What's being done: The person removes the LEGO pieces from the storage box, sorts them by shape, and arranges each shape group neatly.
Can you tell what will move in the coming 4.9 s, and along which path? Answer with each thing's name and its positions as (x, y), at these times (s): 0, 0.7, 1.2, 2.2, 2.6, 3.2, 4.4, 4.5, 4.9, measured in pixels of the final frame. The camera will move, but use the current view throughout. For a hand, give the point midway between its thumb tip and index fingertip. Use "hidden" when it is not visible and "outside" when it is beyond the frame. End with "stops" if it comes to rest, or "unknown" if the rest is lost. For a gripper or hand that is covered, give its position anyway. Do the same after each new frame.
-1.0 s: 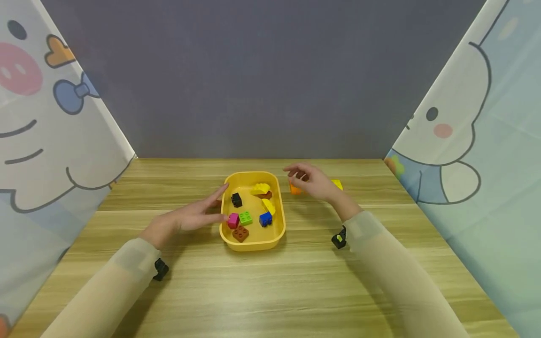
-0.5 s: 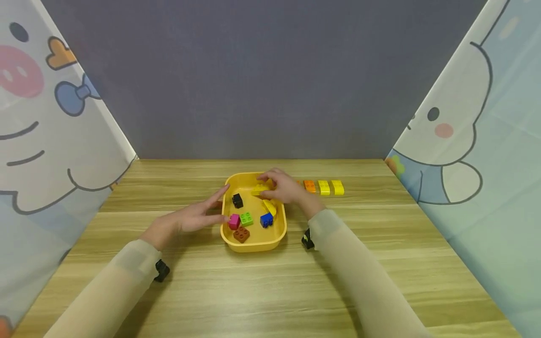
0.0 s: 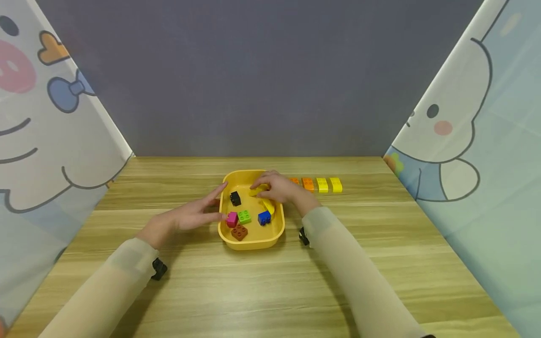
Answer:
yellow curved LEGO brick: (258, 190) (257, 192) (255, 189) (263, 181) (268, 183) (289, 179) (355, 177) (355, 179) (354, 185)
right hand: (252, 194) (252, 193) (248, 190) (257, 189) (263, 187) (288, 181) (357, 175) (358, 177) (357, 183)

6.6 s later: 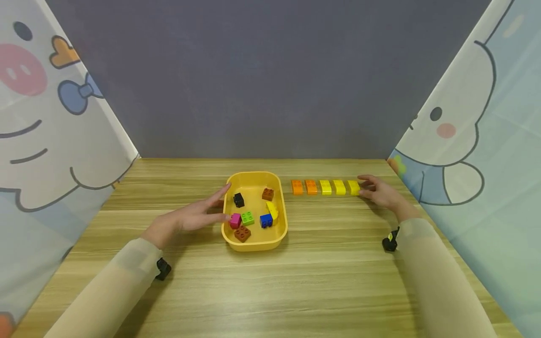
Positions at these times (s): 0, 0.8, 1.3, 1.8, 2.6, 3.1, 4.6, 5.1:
yellow curved LEGO brick: (272, 210) (272, 210) (272, 210) (272, 210) (265, 216) (260, 206) (281, 179) (320, 181)
right hand: (362, 185) (310, 184) (265, 195) (262, 209) (263, 216) (260, 207) (280, 184) (319, 182)

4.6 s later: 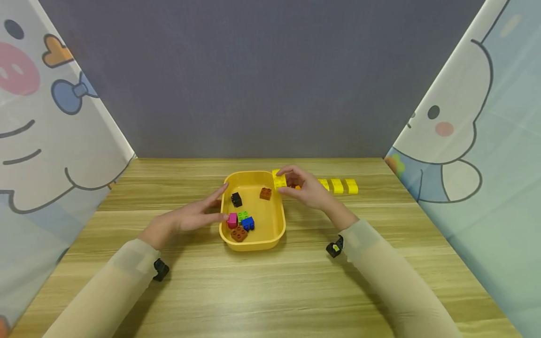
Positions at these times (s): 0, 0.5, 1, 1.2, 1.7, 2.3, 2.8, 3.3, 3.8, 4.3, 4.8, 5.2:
yellow curved LEGO brick: (279, 179) (318, 180) (353, 179) (362, 178) (371, 181) (369, 186) stops
right hand: (277, 184) (317, 182) (354, 178) (364, 178) (373, 179) (372, 184) (370, 184) (371, 184) (372, 183) (374, 181) (330, 187) (277, 188)

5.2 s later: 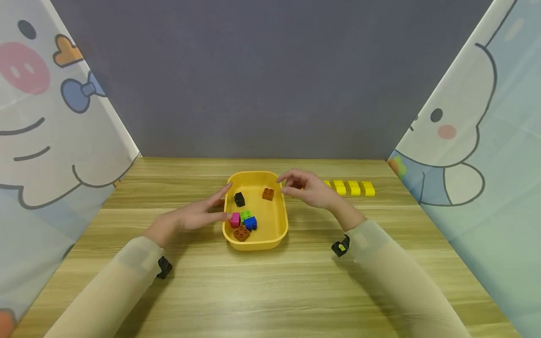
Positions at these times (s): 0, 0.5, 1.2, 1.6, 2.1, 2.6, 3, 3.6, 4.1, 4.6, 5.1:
blue square LEGO brick: (250, 223) (250, 223) (252, 216) (249, 216) (248, 216) (247, 208) (246, 201) (268, 189) (300, 190) (305, 200) (302, 203)
right hand: (279, 188) (238, 206) (239, 217) (238, 215) (240, 215) (242, 212) (241, 206) (265, 191) (300, 193) (305, 202) (302, 206)

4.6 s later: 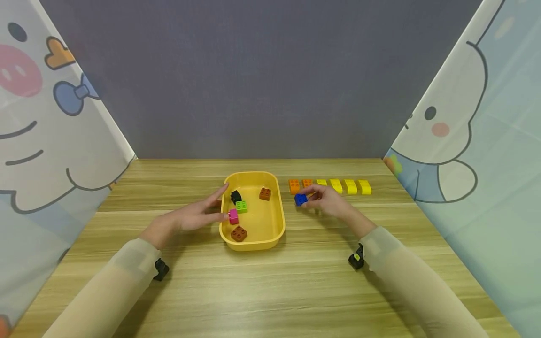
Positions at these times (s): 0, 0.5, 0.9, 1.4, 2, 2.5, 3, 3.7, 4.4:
pink square LEGO brick: (233, 217) (233, 217) (233, 217) (233, 217) (233, 217) (233, 217) (233, 217) (236, 216) (243, 210)
right hand: (302, 202) (298, 205) (297, 205) (296, 205) (296, 197) (269, 196) (237, 202) (233, 222) (237, 214)

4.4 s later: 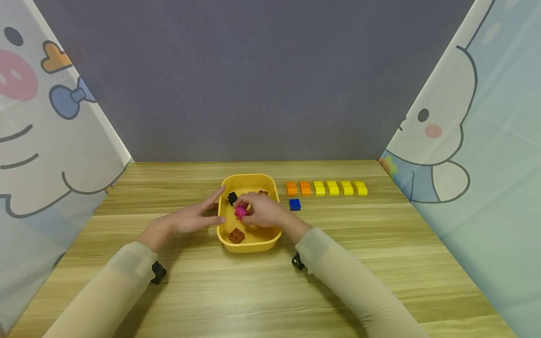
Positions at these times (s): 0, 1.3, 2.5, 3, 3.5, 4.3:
pink square LEGO brick: (241, 212) (281, 187) (309, 200) stops
right hand: (235, 216) (280, 189) (310, 202) (310, 203) (310, 203) (312, 198)

